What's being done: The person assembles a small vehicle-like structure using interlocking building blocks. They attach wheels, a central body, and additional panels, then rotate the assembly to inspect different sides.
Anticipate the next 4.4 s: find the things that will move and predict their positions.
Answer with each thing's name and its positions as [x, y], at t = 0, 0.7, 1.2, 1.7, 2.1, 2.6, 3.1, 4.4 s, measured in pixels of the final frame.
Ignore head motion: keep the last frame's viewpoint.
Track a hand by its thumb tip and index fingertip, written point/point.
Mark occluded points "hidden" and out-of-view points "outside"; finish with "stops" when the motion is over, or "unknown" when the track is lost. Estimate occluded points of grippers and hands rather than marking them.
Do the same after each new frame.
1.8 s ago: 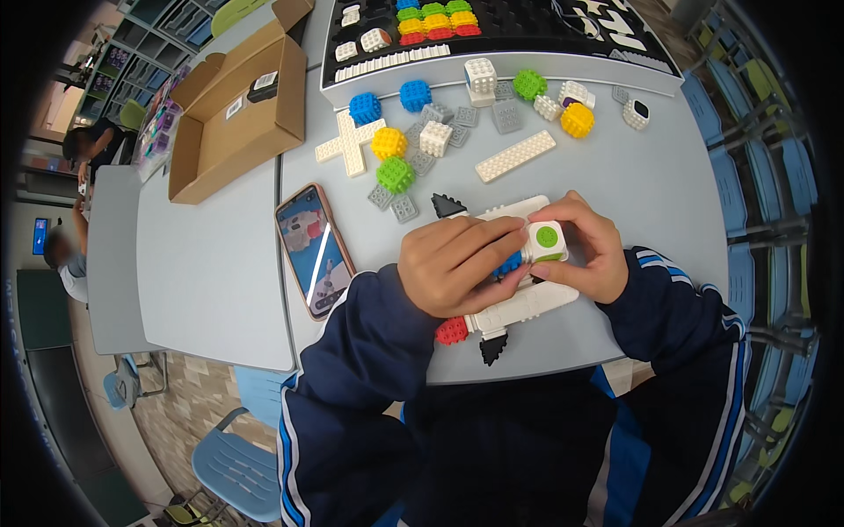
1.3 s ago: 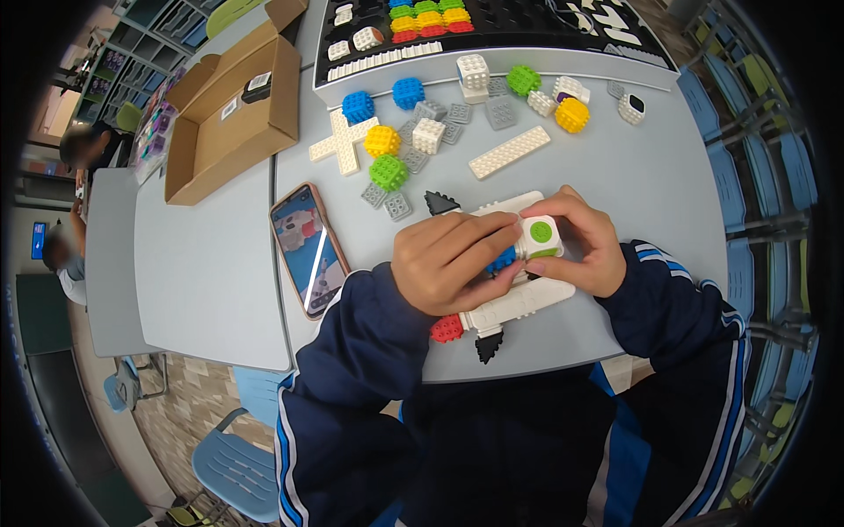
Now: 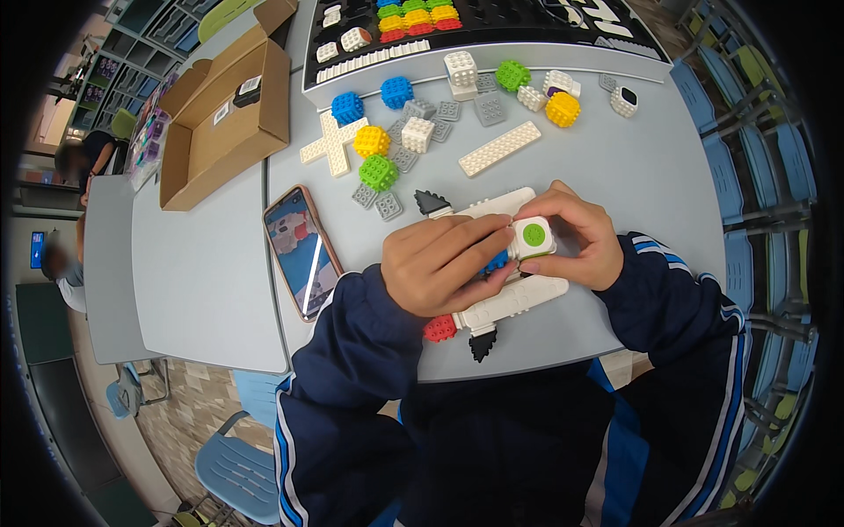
white cube with green button: [533, 237] [533, 239] [546, 256] [544, 261] [541, 256] [538, 251] stops
right hand: [527, 271]/[520, 220] [526, 269]/[519, 222] [549, 260]/[555, 240] [544, 283]/[557, 257] [543, 279]/[551, 255] [540, 276]/[554, 240] stops

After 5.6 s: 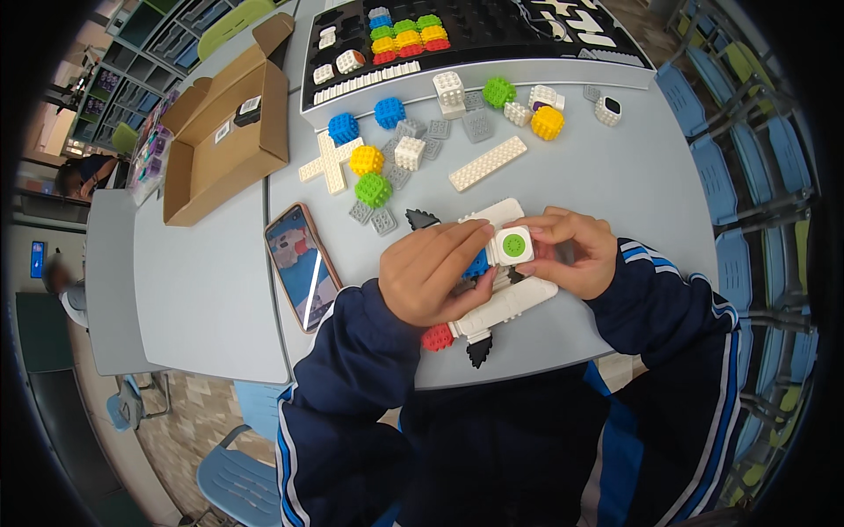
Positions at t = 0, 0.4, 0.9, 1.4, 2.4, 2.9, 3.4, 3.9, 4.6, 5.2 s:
white cube with orange face: [350, 61] [350, 61] [350, 61] [353, 46] [458, 88] [513, 145] [515, 153] [508, 153] [501, 165] [504, 152]
left hand: [481, 265]/[487, 230] [480, 264]/[487, 229] [482, 264]/[490, 235] [499, 266]/[503, 234] [496, 266]/[506, 235] [489, 268]/[499, 232] stops

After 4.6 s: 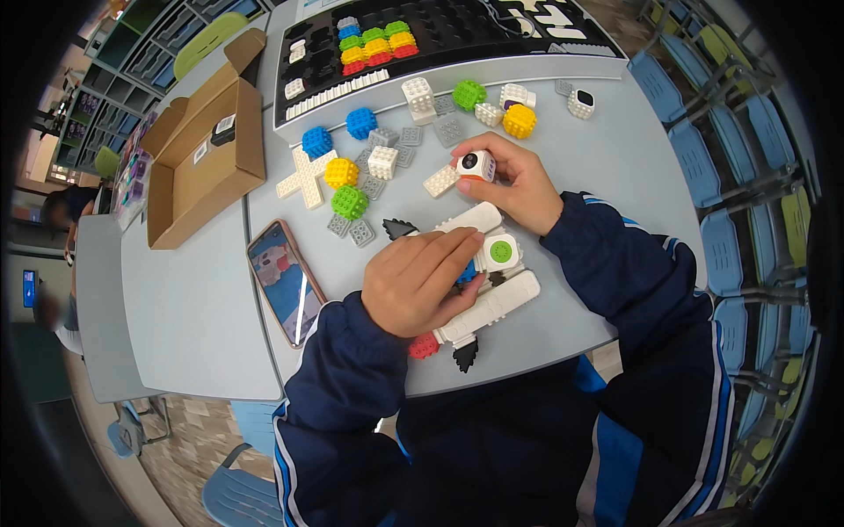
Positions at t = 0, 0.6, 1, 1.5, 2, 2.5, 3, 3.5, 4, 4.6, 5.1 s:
white cube with green button: [500, 252] [500, 252] [500, 252] [500, 252] [500, 252] [500, 252] [494, 249] [488, 244] [488, 244] [487, 240] [486, 236]
white cube with orange face: [476, 167] [478, 154] [348, 44] [352, 55] stops
white cube with purple face: [517, 96] [517, 96] [517, 96] [517, 96] [517, 96] [518, 99] [552, 91] [539, 180] [530, 220] [497, 276] [489, 281]
building-block vehicle assembly: [466, 286] [466, 286] [466, 286] [466, 286] [466, 286] [466, 286] [466, 286] [461, 282] [463, 282] [448, 286] [449, 281]
left hand: [470, 272]/[476, 237] [470, 272]/[479, 237] [471, 268]/[481, 238] [471, 268]/[479, 240] [468, 269]/[477, 234] [469, 267]/[479, 235] [465, 271]/[470, 231] [457, 266]/[458, 233] [453, 276]/[455, 239] [468, 288]/[466, 249] [483, 303]/[479, 258]
right hand: [464, 186]/[457, 160] [466, 171]/[459, 138] [331, 60]/[328, 43] [335, 74]/[324, 50] [521, 93]/[510, 78] [535, 104]/[520, 86] [579, 77]/[542, 70] [593, 215]/[531, 127] [519, 266]/[512, 176] [508, 318]/[488, 247] [494, 311]/[475, 280]

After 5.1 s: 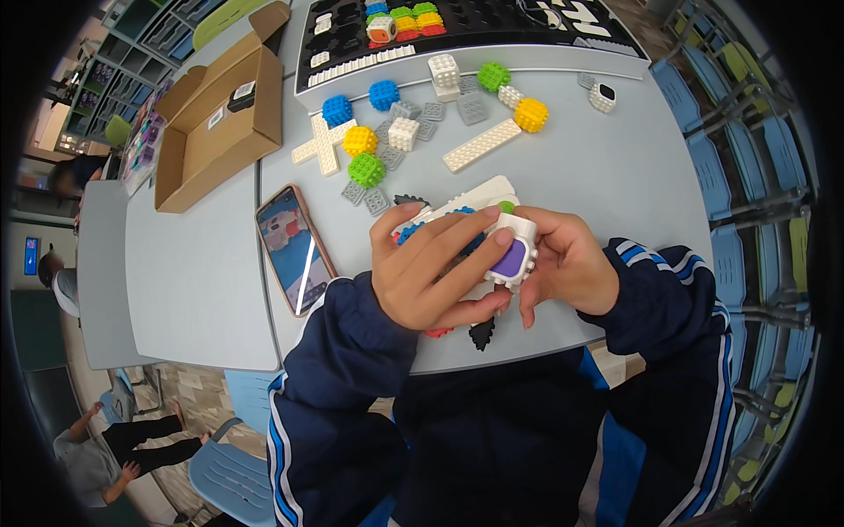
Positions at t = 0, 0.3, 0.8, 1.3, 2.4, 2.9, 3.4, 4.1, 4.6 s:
white cube with purple face: [510, 250] [501, 254] [515, 245] [519, 236] [510, 241] [487, 231] [500, 243] [517, 261] [516, 260]
left hand: [498, 279]/[499, 229] [498, 287]/[493, 224] [475, 275]/[502, 255] [485, 272]/[494, 247] [490, 276]/[490, 222] [479, 259]/[465, 213] unknown
right hand: [511, 284]/[493, 253] [520, 244]/[522, 269] [521, 275]/[515, 215] [531, 263]/[528, 201] [528, 265]/[516, 206] [579, 179]/[552, 152] [558, 180]/[537, 174] [529, 280]/[517, 231] [531, 277]/[519, 230]

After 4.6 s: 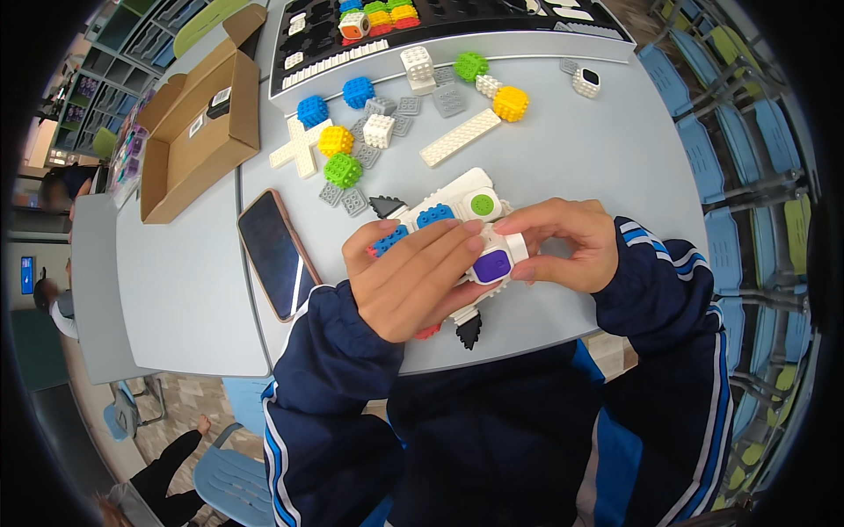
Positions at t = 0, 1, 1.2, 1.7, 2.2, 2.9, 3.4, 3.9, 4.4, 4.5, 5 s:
white cube with purple face: [497, 257] [499, 264] [499, 257] [506, 265] [505, 317] [497, 306] [484, 304] [477, 300] [457, 289] [457, 289] [428, 274]
white cube with black faces: [585, 82] [585, 82] [585, 82] [585, 82] [585, 82] [585, 82] [585, 82] [585, 82] [561, 106] [555, 128] [563, 144]
left hand: [471, 270]/[467, 237] [460, 274]/[466, 245] [465, 274]/[464, 235] [463, 283]/[473, 271] [480, 304]/[495, 346] [479, 313]/[459, 271] [477, 311]/[460, 271] [474, 312]/[453, 274] [456, 295]/[438, 261] [454, 295]/[436, 260] [443, 299]/[399, 234]
right hand: [514, 273]/[498, 226] [516, 278]/[501, 230] [522, 259]/[509, 239] [529, 258]/[516, 279] [526, 316]/[530, 339] [523, 321]/[530, 305] [512, 324]/[516, 302] [581, 91]/[601, 70] [560, 133]/[579, 98] [557, 152]/[579, 113] [564, 181]/[575, 111]

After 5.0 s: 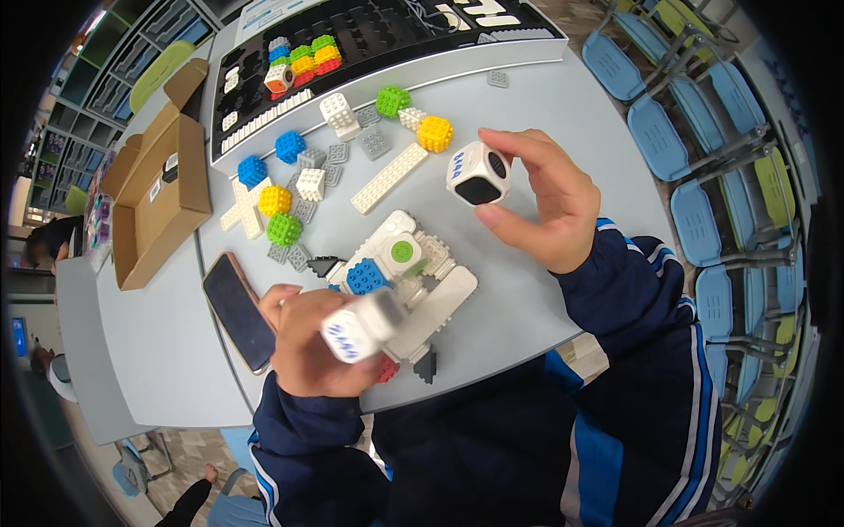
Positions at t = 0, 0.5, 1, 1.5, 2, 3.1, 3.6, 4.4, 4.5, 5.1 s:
white cube with green button: [402, 254] [402, 254] [402, 254] [402, 254] [402, 254] hidden [398, 249] [440, 266] stops
white cube with purple face: [361, 327] [169, 123] [245, 98] stops
white cube with black faces: [479, 175] [474, 185] [492, 176] [525, 157] [549, 211] [449, 304] [438, 195] stops
left hand: [376, 350]/[325, 296] [180, 139]/[166, 136] [259, 102]/[232, 116] [265, 102]/[243, 103] [409, 261]/[364, 151] [415, 308]/[420, 267] [385, 288]/[367, 251] [429, 298]/[425, 265] [431, 302]/[428, 266] [429, 306]/[428, 268]
right hand: [486, 212]/[483, 140] [486, 215]/[479, 147] [492, 210]/[496, 136] [525, 208]/[512, 113] [523, 262]/[539, 182] [465, 322]/[450, 267] [447, 213]/[446, 181] [446, 276]/[423, 249] [449, 277]/[426, 253] [451, 274]/[423, 256]

